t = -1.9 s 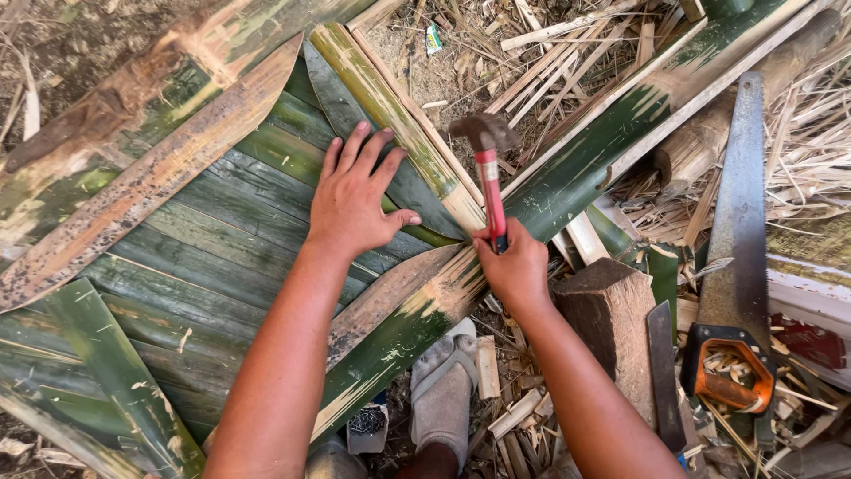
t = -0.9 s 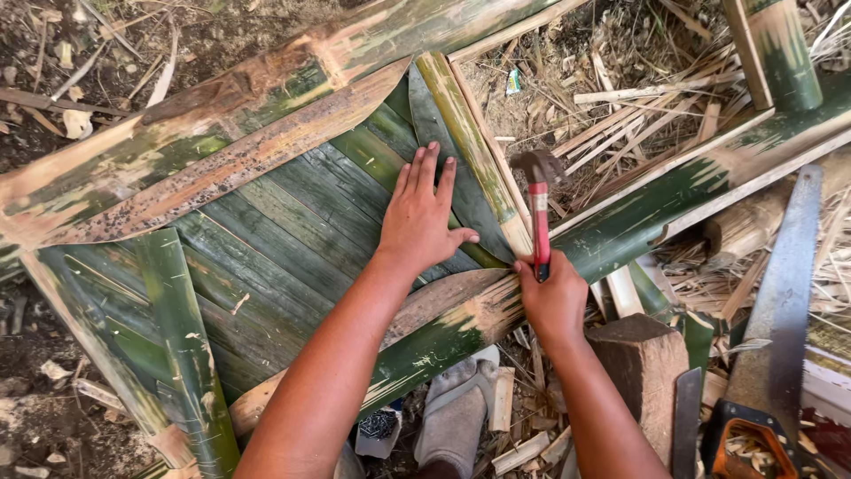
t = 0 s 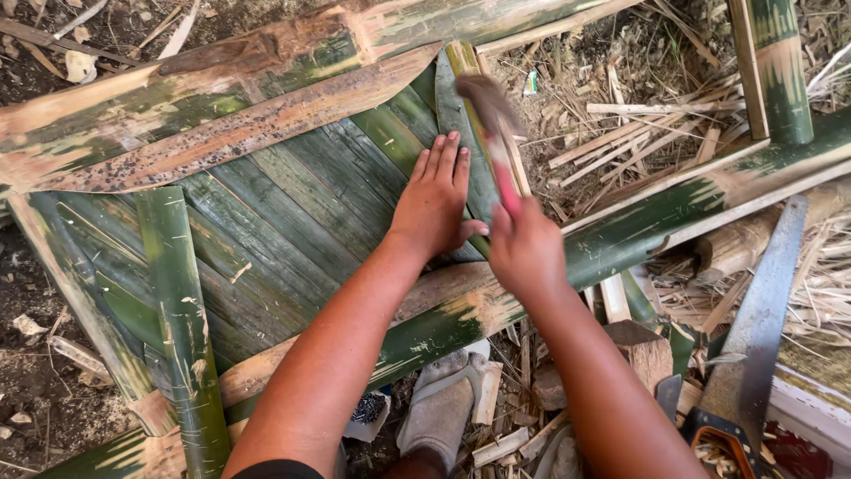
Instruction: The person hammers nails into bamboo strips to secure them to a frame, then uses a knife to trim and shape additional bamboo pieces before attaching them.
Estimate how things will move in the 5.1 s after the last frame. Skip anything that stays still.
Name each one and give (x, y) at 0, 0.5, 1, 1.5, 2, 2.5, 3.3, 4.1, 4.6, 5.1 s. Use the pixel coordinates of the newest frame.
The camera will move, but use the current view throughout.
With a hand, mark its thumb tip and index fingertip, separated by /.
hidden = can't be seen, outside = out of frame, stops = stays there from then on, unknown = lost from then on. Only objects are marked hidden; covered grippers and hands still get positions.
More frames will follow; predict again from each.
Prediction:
red-handled claw hammer: (501, 162) (500, 136) (544, 152) (529, 178) (488, 141) (477, 209) (382, 410) (389, 402) (386, 395) (393, 393)
left hand: (481, 232)/(459, 150) (481, 228)/(459, 143) (484, 227)/(459, 141) (477, 229)/(452, 148) (474, 229)/(452, 150) (447, 244)/(431, 210) (322, 425)/(322, 415) (325, 422)/(333, 423) (319, 433)/(331, 420) (310, 435)/(315, 420)
right hand: (496, 205)/(511, 213) (503, 182)/(522, 191) (528, 187)/(533, 184) (520, 206)/(517, 181) (497, 188)/(513, 201) (480, 253)/(484, 264) (406, 441)/(424, 427) (410, 433)/(429, 420) (410, 427)/(428, 413) (411, 426)/(426, 411)

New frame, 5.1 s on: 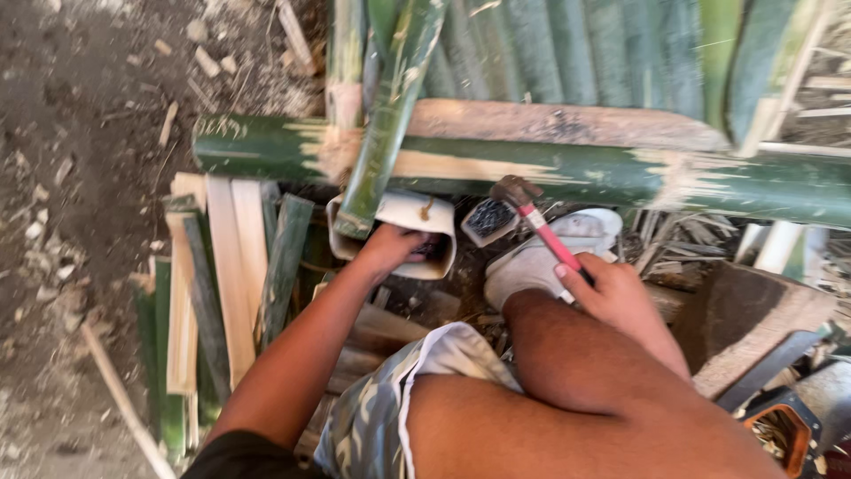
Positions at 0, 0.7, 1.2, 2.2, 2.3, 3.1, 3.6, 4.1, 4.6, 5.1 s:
red-handled claw hammer: (549, 237) (772, 228) (799, 214) (795, 191) (810, 194) (837, 216) (826, 188) (850, 180) outside (798, 145)
left hand: (421, 240)/(425, 232) (618, 199)/(628, 190) (775, 96)/(795, 85) (779, 96)/(787, 97) (778, 95)/(787, 97) (770, 96)/(770, 100) (762, 142)/(812, 47) (769, 135)/(815, 34) (761, 136)/(805, 35) (761, 137)/(812, 38)
right hand: (556, 271)/(566, 270) (761, 246)/(726, 256) (777, 238)/(756, 253) (771, 218)/(757, 230) (778, 218)/(763, 228) (795, 214)/(784, 211) (794, 215)/(785, 227) (812, 213)/(791, 214) (815, 221)/(783, 222) (770, 190)/(765, 203)

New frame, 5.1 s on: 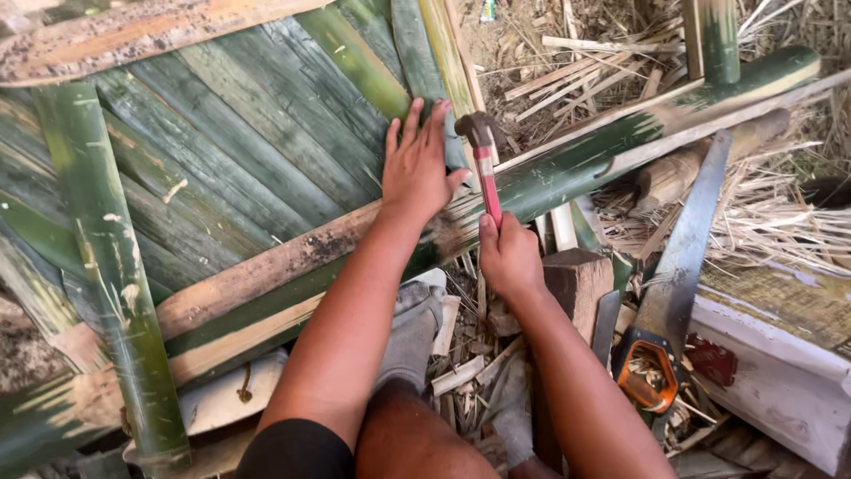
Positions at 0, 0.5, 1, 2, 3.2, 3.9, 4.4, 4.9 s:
red-handled claw hammer: (488, 184) (526, 203) (473, 198) (430, 290) (442, 131) (440, 130) (437, 126) (380, 166)
loose green bamboo strip: (117, 273) (117, 273) (117, 273) (117, 273) (117, 273) (117, 273) (117, 273) (156, 306)
left hand: (467, 181)/(443, 105) (472, 181)/(445, 103) (467, 184)/(442, 110) (334, 345)/(333, 333) (406, 68)/(403, 61) (385, 80)/(385, 40) (375, 87)/(375, 57) (190, 318)/(123, 303)
right hand: (490, 230)/(500, 231) (508, 235)/(504, 224) (477, 235)/(483, 243) (438, 342)/(445, 343) (455, 196)/(467, 205) (453, 194)/(468, 206) (461, 191)/(478, 195) (400, 261)/(406, 227)

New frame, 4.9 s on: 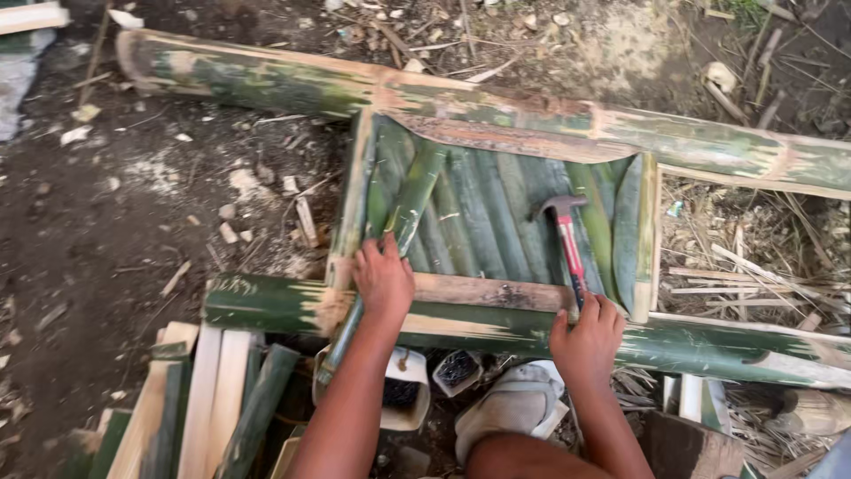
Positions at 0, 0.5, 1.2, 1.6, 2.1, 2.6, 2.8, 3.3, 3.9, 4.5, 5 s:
red-handled claw hammer: (570, 250) (610, 261) stops
loose green bamboo strip: (391, 246) (381, 244) (522, 134) outside outside outside outside outside outside stops
left hand: (406, 263)/(386, 231) (396, 249)/(370, 222) (521, 167)/(524, 145) outside outside outside outside outside outside outside outside
right hand: (561, 311)/(582, 289) (573, 425)/(588, 412) outside outside outside outside outside outside outside outside outside

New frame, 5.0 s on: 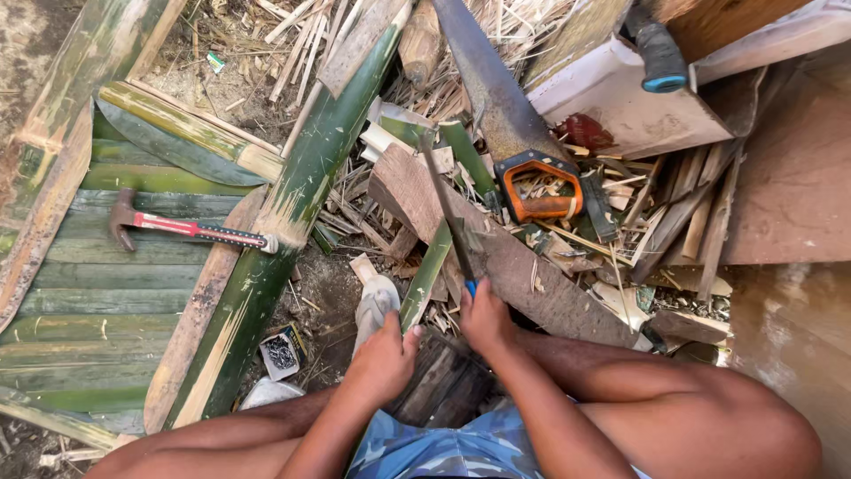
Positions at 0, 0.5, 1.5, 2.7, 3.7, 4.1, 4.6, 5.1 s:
machete with blue handle: (451, 224) (454, 222) (463, 253) (593, 229) (466, 232) (482, 256) (464, 230) (463, 232)
loose green bamboo strip: (396, 339) (408, 335) (437, 385) (435, 385) (415, 388) (412, 379) (410, 369) (415, 362)
left hand: (418, 334)/(397, 327) (425, 336)/(398, 318) (446, 306)/(452, 330) (454, 328)/(437, 339) (445, 344)/(425, 343) (435, 350)/(413, 333) (435, 359)/(408, 329) (436, 361)/(403, 325)
right hand: (461, 292)/(478, 291) (466, 286)/(480, 285) (464, 312)/(475, 297) (499, 341)/(496, 321) (473, 303)/(485, 304) (475, 306)/(484, 294) (469, 300)/(484, 300) (471, 298)/(482, 300)

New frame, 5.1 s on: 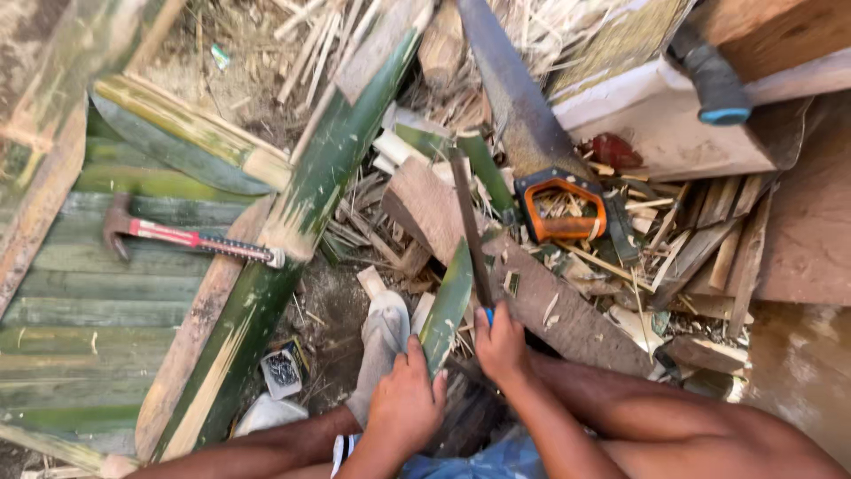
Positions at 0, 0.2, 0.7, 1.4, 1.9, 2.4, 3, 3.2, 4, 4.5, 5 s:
machete with blue handle: (471, 237) (566, 238) (466, 234) (526, 253) (365, 358) (475, 182) (327, 276) (259, 323) (199, 348) (213, 345) (316, 255)
loose green bamboo strip: (420, 373) (420, 378) (419, 373) (383, 397) (279, 468) outside outside (175, 459) (125, 435) (132, 437) (186, 391)
left hand: (442, 372)/(408, 333) (440, 380)/(408, 344) (440, 377)/(409, 340) (422, 396)/(379, 343) (360, 434)/(320, 417) outside outside (158, 440)/(131, 469) (112, 418)/(84, 449) (124, 417)/(73, 449) (221, 359)/(194, 327)
right hand: (478, 305)/(489, 307) (501, 325)/(498, 318) (479, 306)/(493, 305) (504, 297)/(510, 312) (452, 414)/(467, 397) (525, 266)/(540, 261) (383, 322)/(405, 319) (298, 346)/(319, 331) (236, 361)/(261, 357) (246, 354)/(268, 346) (337, 318)/(349, 301)

